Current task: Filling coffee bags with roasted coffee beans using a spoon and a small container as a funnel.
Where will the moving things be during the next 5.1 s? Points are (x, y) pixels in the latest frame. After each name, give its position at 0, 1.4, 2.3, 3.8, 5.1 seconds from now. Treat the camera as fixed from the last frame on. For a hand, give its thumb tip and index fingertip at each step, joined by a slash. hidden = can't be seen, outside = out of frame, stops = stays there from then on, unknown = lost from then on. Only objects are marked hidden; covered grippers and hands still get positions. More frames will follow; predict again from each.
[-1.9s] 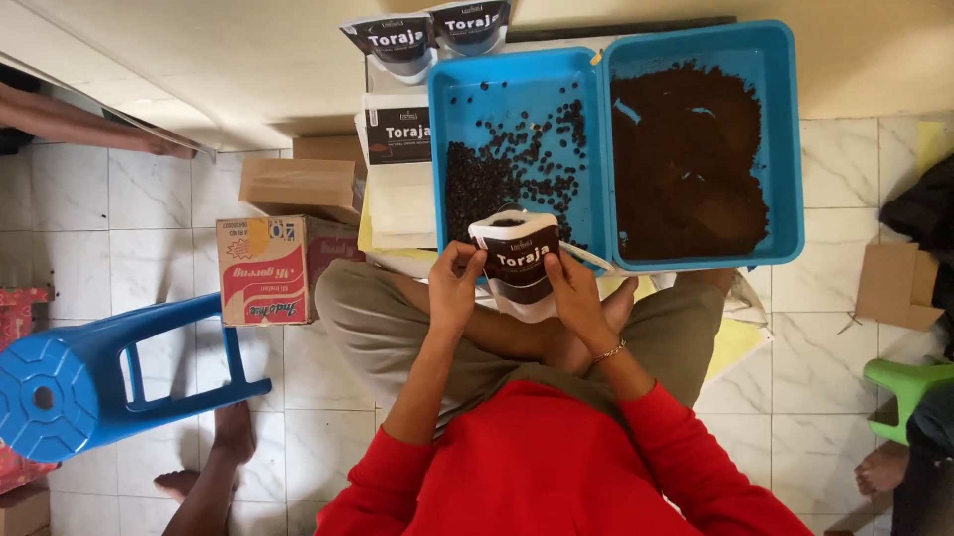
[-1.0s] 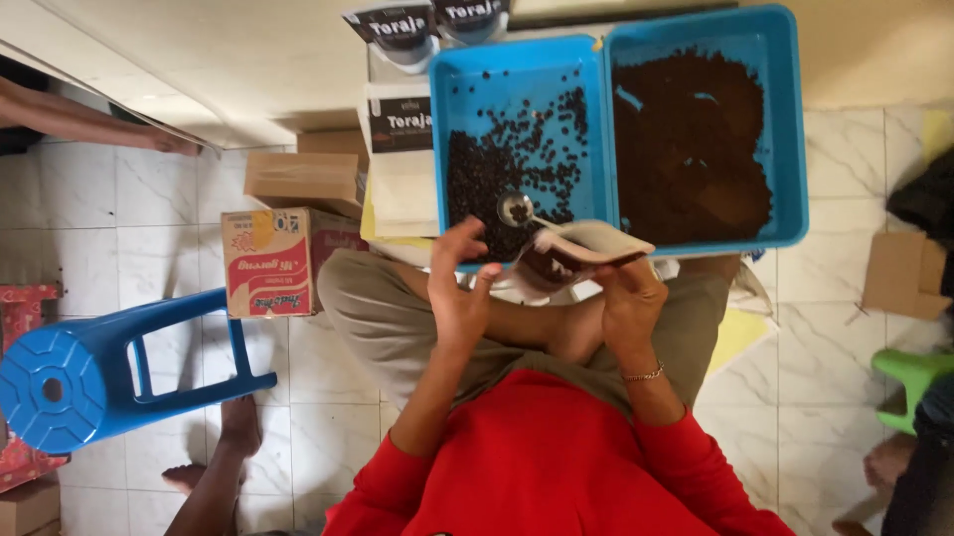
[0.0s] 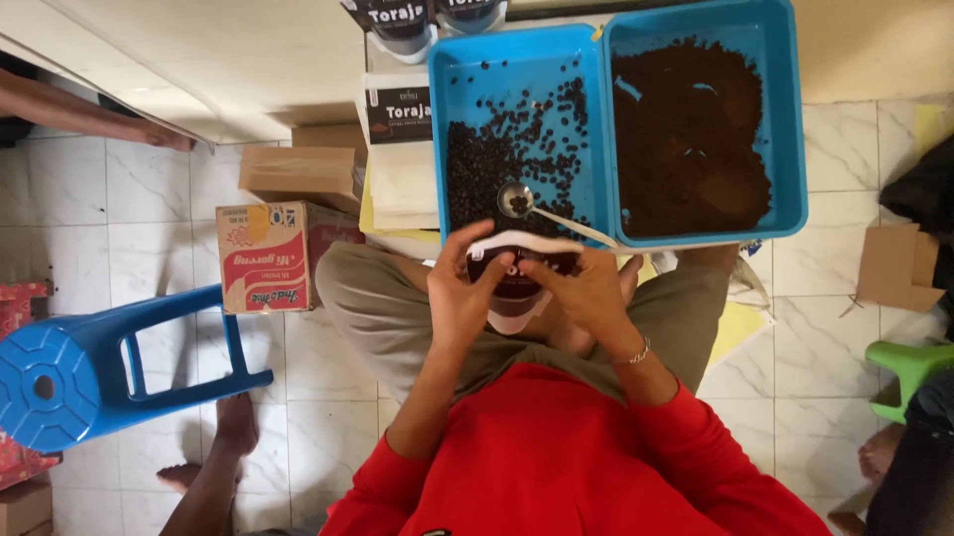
filled Toraja coffee pouch: (517, 275) (526, 289) (500, 290) (538, 285) (551, 281)
left hand: (511, 252)/(493, 222) (517, 271)/(505, 241) (499, 262)/(476, 209) (519, 237)/(516, 226) (519, 235)/(535, 243)
right hand: (526, 262)/(541, 273) (519, 272)/(528, 243) (503, 266)/(518, 272) (536, 242)/(546, 255) (577, 235)/(568, 228)

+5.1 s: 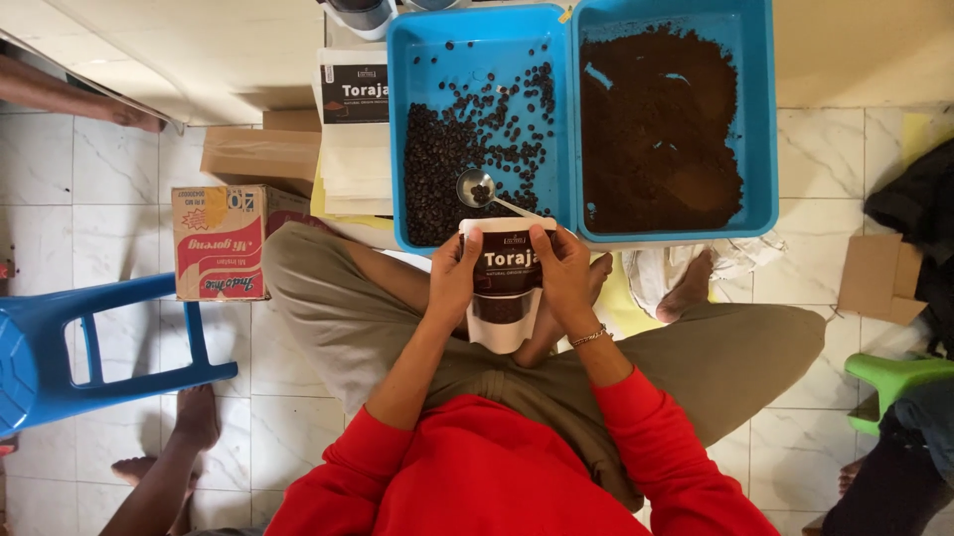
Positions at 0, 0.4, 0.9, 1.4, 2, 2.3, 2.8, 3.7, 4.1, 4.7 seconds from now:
filled Toraja coffee pouch: (505, 281) (508, 282) (502, 286) (491, 282) (446, 247) (475, 232) outside outside stops
long metal spoon: (510, 205) (510, 205) (510, 205) (510, 205) (510, 205) (510, 205) (510, 205) (510, 205) (510, 205) (532, 218)
left hand: (476, 233)/(494, 243) (480, 237)/(496, 256) (503, 243)/(498, 261) (450, 234)/(477, 245) (384, 206)/(420, 217) (389, 223)/(400, 189) (341, 239)/(338, 220) (340, 240)/(341, 228) (366, 195)/(348, 182) (373, 201)/(340, 192)
right hand: (538, 235)/(531, 229) (521, 242)/(517, 244) (511, 245)/(517, 259) (540, 233)/(522, 263) (457, 312)/(467, 265) (500, 246)/(499, 243) outside (514, 114)/(524, 103) (610, 246)/(609, 236) (573, 235)/(574, 229)

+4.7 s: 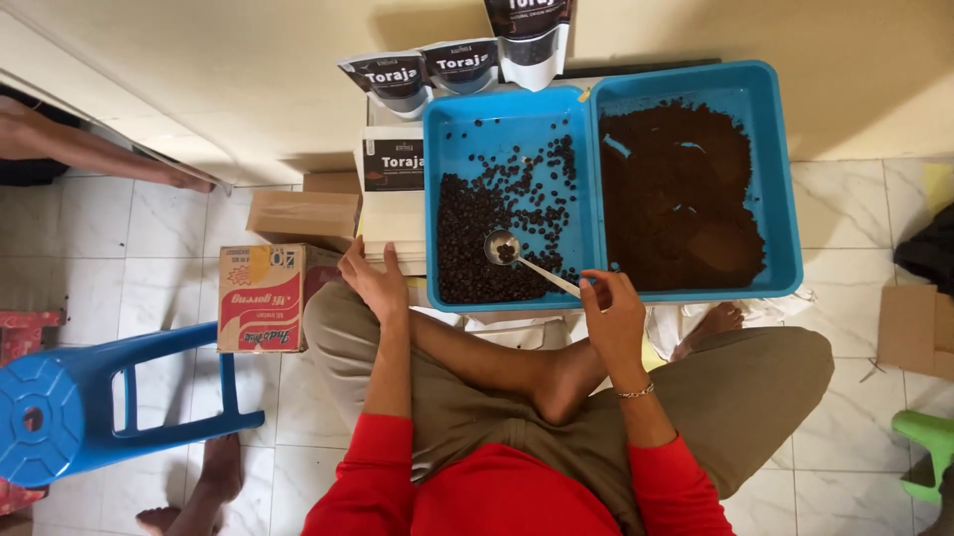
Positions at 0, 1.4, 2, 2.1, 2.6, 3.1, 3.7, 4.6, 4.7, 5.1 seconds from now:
empty Toraja coffee pouch: (394, 191) (372, 189) (333, 164) (332, 163) (278, 225) (351, 228) (361, 201) (349, 189) (345, 192) (339, 193)
long metal spoon: (540, 270) (527, 271) (520, 263) (522, 263) (530, 272) (521, 268) (488, 252) (679, 213) (726, 220) (710, 218)
left hand: (392, 248)/(362, 240) (330, 239)/(328, 240) (316, 240)/(304, 238) (322, 239)/(305, 235) (341, 244)/(327, 238) (366, 243)/(364, 237) (376, 242)/(378, 240) stops
right hand: (581, 284)/(582, 277) (598, 290)/(595, 281) (592, 308)/(587, 300) (592, 308)/(587, 299) (585, 298)/(600, 281) (571, 288)/(589, 290) (528, 256)/(522, 247) (707, 256)/(701, 235) (731, 249)/(733, 229) (697, 244)/(683, 232)

